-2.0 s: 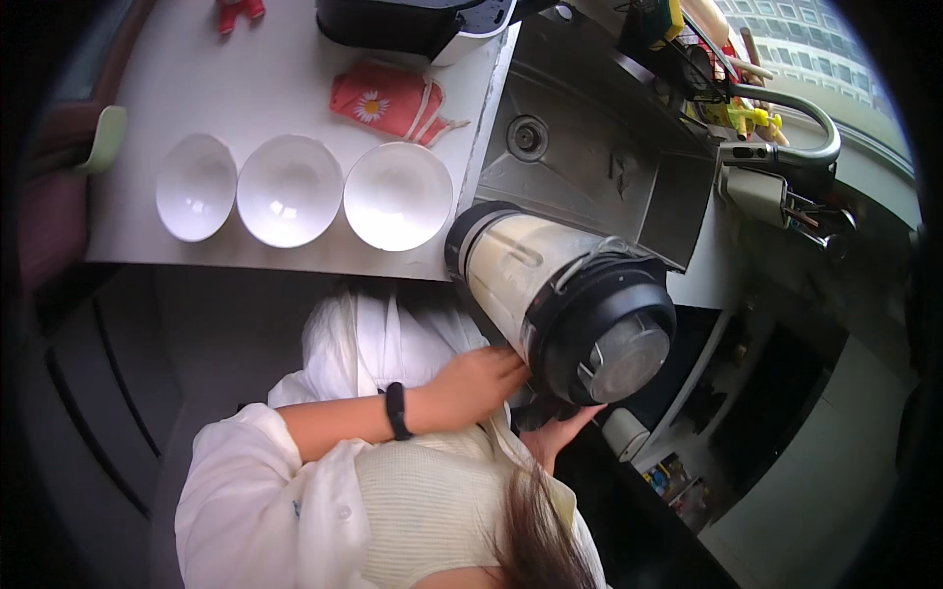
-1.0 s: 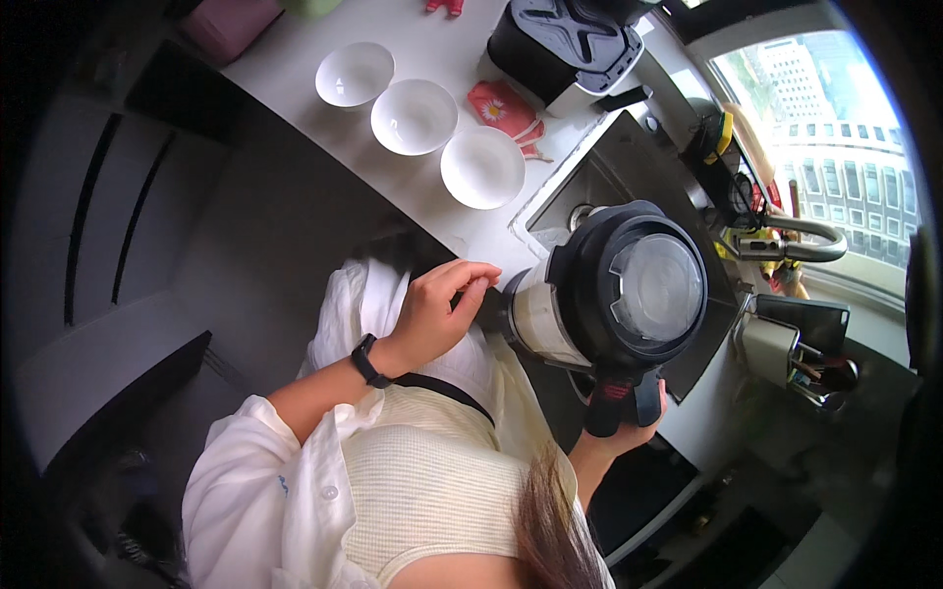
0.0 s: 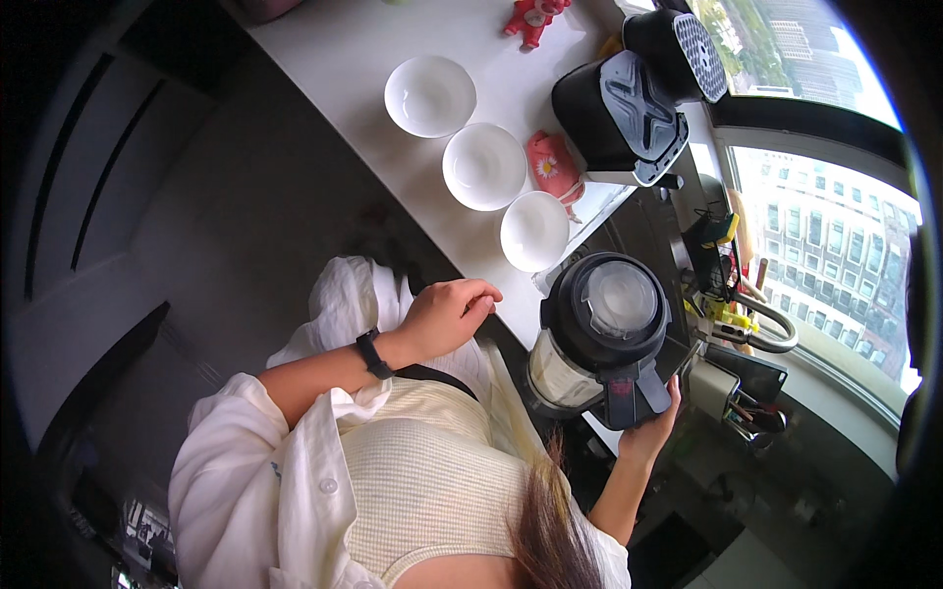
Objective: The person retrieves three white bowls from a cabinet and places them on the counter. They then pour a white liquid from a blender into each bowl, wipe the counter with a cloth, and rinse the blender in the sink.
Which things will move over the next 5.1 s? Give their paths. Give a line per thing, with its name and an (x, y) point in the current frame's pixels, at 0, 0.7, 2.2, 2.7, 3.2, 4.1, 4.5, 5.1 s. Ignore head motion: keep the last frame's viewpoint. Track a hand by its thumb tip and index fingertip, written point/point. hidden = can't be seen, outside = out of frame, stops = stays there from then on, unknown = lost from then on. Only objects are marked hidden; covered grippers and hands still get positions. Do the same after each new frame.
blender jug with black lid: (597, 336) (596, 336) (607, 335) (614, 316) (620, 297) stops
left hand: (490, 300)/(495, 297) (476, 283)/(481, 284) (511, 249)/(509, 227) (517, 253)/(509, 227) (518, 252)/(509, 226) (524, 253)/(513, 230) (515, 251)/(502, 231) (461, 189)/(454, 174)
right hand: (675, 385)/(658, 368) (679, 372)/(655, 364) (690, 371)/(667, 364) (694, 348)/(674, 345) (706, 317)/(676, 336) (708, 322)/(674, 342) (714, 319)/(679, 336) (717, 320)/(683, 335)

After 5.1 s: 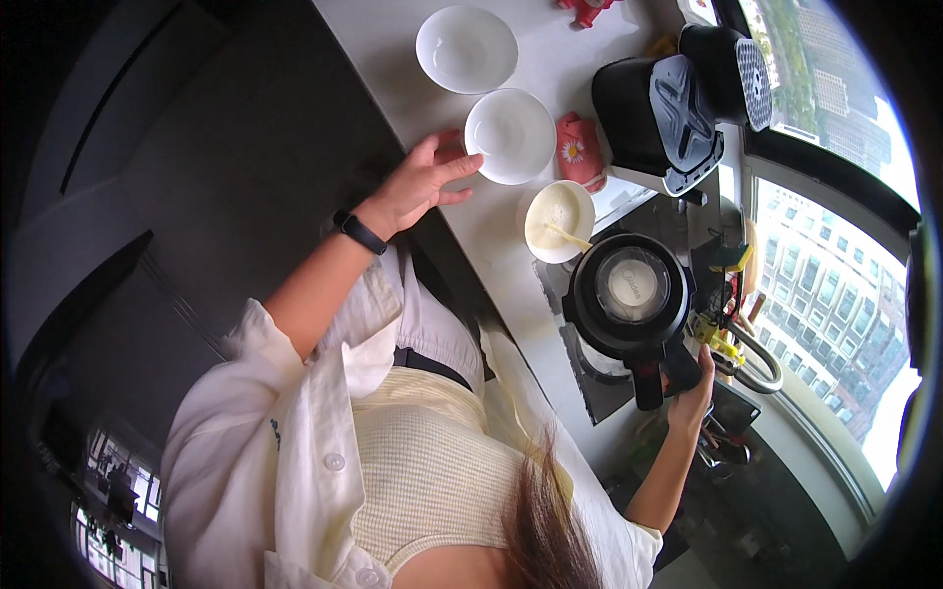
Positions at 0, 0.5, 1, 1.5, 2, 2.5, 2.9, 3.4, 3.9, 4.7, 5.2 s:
blender jug with black lid: (628, 305) (628, 307) (634, 311) (657, 322) (651, 325) (650, 322) (644, 317) (633, 313) (632, 293) (625, 261) (625, 257)
white bowl: (510, 135) (513, 142) (520, 178) (587, 231) (576, 234) (559, 223) (548, 217) (534, 207) (520, 172) (511, 138) (514, 134)
left hand: (479, 155)/(472, 138) (480, 161)/(480, 145) (492, 207)/(474, 167) (567, 267)/(547, 205) (550, 258)/(533, 213) (530, 244)/(520, 203) (521, 238)/(511, 200) (504, 230)/(498, 194) (491, 199)/(487, 171) (483, 166)/(483, 146) (488, 163)/(487, 144)
right hand: (714, 348)/(677, 355) (717, 350)/(680, 353) (718, 360)/(686, 361) (734, 383)/(723, 359) (746, 372)/(708, 385) (753, 370)/(704, 381) (756, 365)/(704, 379) (750, 360)/(691, 382) (754, 345)/(696, 366) (751, 307)/(693, 336) (749, 301)/(689, 327)

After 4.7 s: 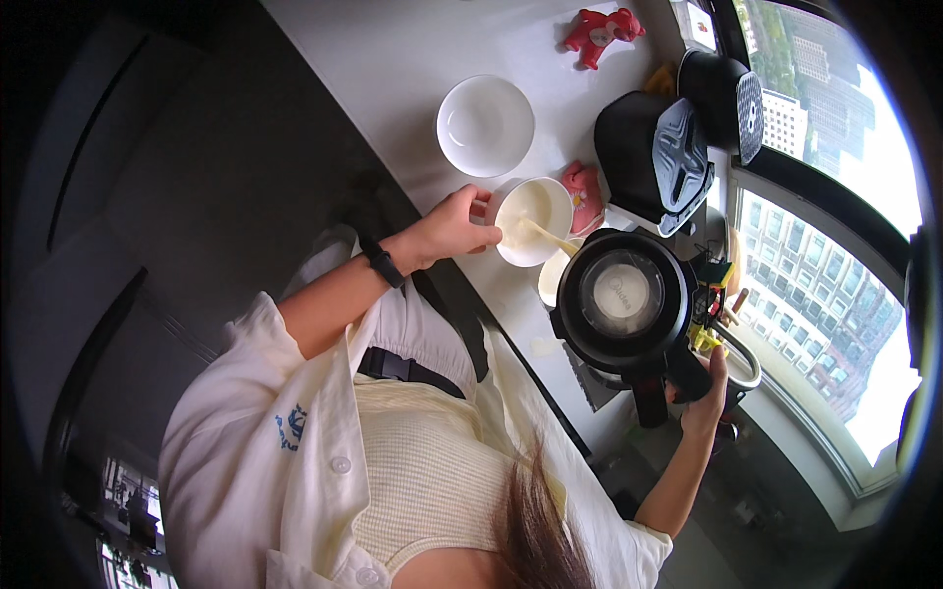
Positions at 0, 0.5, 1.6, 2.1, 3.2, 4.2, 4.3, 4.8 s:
blender jug with black lid: (623, 309) (623, 307) (625, 305) (627, 304) (644, 323) (628, 351) (626, 353) (615, 363)
white bowl: (485, 127) (485, 127) (484, 127) (506, 170) (577, 251) (560, 290) stops
left hand: (502, 235)/(496, 205) (505, 229)/(499, 200) (452, 157)/(449, 130) (479, 203)/(453, 144) (555, 280)/(535, 219) (531, 308)/(507, 264) (530, 309)/(508, 263) (530, 304)/(513, 258)
right hand: (725, 350)/(677, 370) (723, 346)/(674, 363) (724, 344)/(677, 360) (724, 345)/(679, 359) (727, 375)/(716, 352) (727, 395)/(681, 403) (723, 400)/(676, 410) (710, 417)/(655, 432)

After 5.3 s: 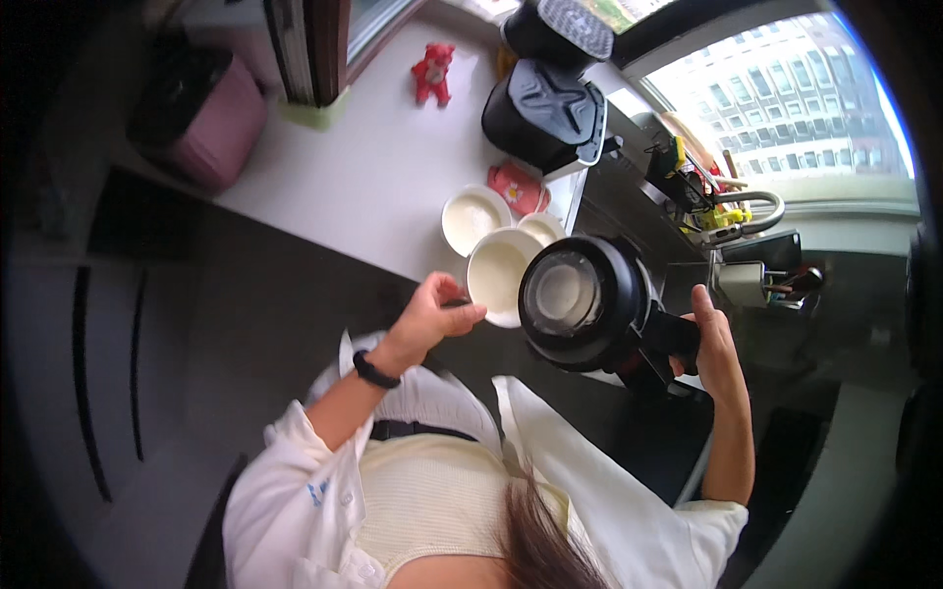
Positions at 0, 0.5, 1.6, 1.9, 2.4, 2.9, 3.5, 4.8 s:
blender jug with black lid: (597, 306) (548, 307) (429, 260) (423, 255) (417, 252) (422, 253) (421, 253) (440, 258)
white bowl: (502, 277) (448, 263) (354, 223) (351, 224) (341, 219) stops
left hand: (481, 306)/(466, 290) (419, 296)/(413, 278) (342, 257)/(342, 238) (338, 257)/(340, 232) (333, 252)/(347, 227) (333, 249)/(337, 228) (336, 250)/(336, 222) (318, 339)/(334, 335)
right hand: (704, 286)/(674, 354) (661, 292)/(633, 376) (548, 211)/(515, 314) (549, 196)/(511, 295) (538, 195)/(507, 291) (543, 193)/(510, 287) (538, 191)/(511, 285) (539, 183)/(533, 236)

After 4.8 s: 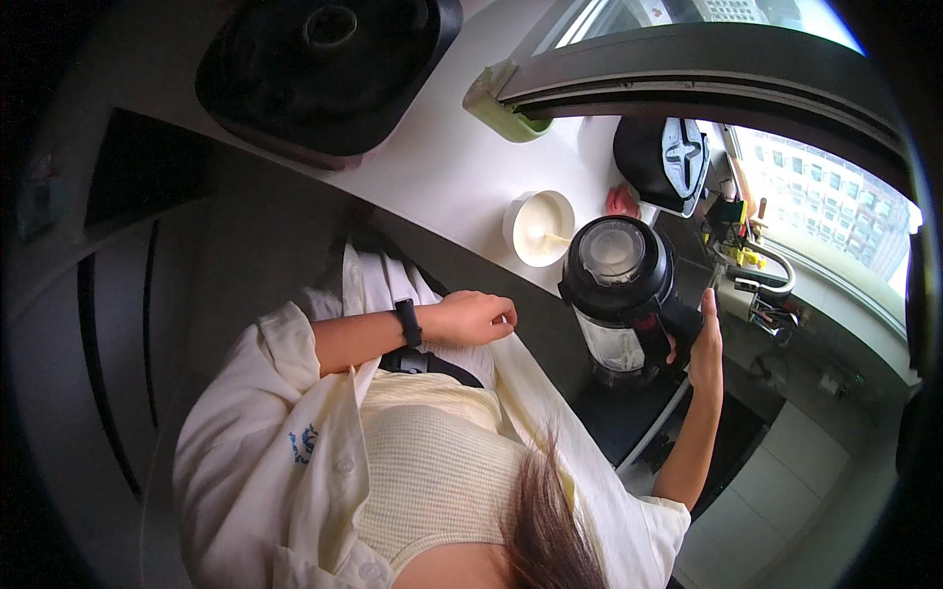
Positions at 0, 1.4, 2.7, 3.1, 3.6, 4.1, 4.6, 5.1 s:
blender jug with black lid: (619, 292) (621, 296) (619, 297) (618, 295) (618, 293) (626, 292) (633, 287) (657, 300)
left hand: (509, 330)/(508, 321) (494, 326)/(498, 321) (492, 323)/(495, 318) (501, 272)/(489, 244) (518, 248)/(504, 218) (494, 251)/(475, 244) (487, 264)/(461, 267) unknown
right hand: (709, 293)/(677, 298) (713, 285)/(677, 306) (715, 282)/(675, 317) (719, 281)/(678, 327) (725, 285)/(680, 316) (715, 300)/(701, 302) (728, 297)/(698, 310) (742, 306)/(712, 307)

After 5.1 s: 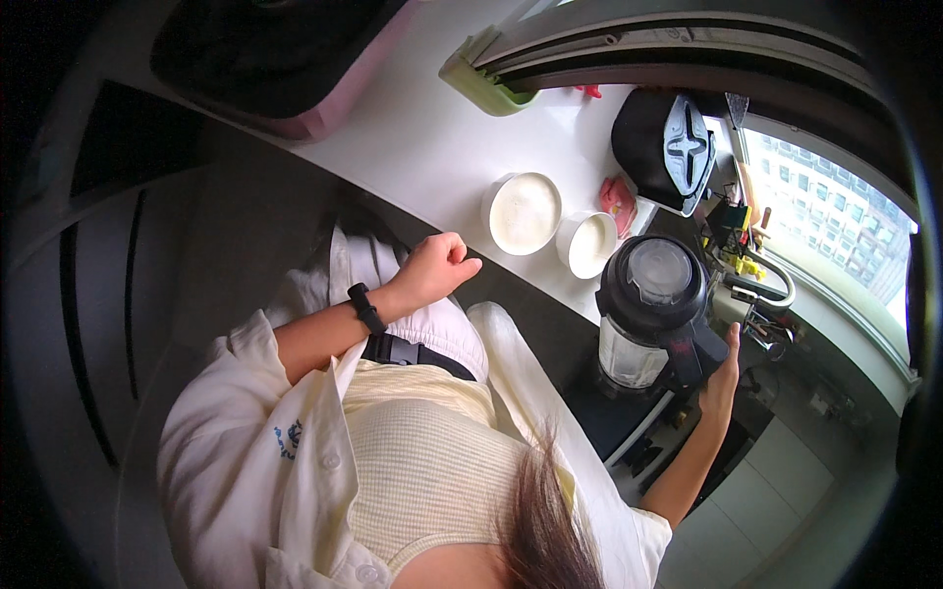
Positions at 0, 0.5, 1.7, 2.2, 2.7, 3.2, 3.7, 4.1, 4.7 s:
blender jug with black lid: (650, 309) (656, 312) (656, 309) (663, 311) (672, 315) (671, 311) (674, 309) (678, 310) (696, 295)
right hand: (744, 328)/(709, 323) (734, 312)/(698, 336) (735, 306)/(699, 331) (741, 330)/(713, 328) (740, 331)/(710, 335) (733, 308)/(704, 331) (739, 300)/(711, 327) (740, 299)/(715, 317) (753, 313)/(737, 302)

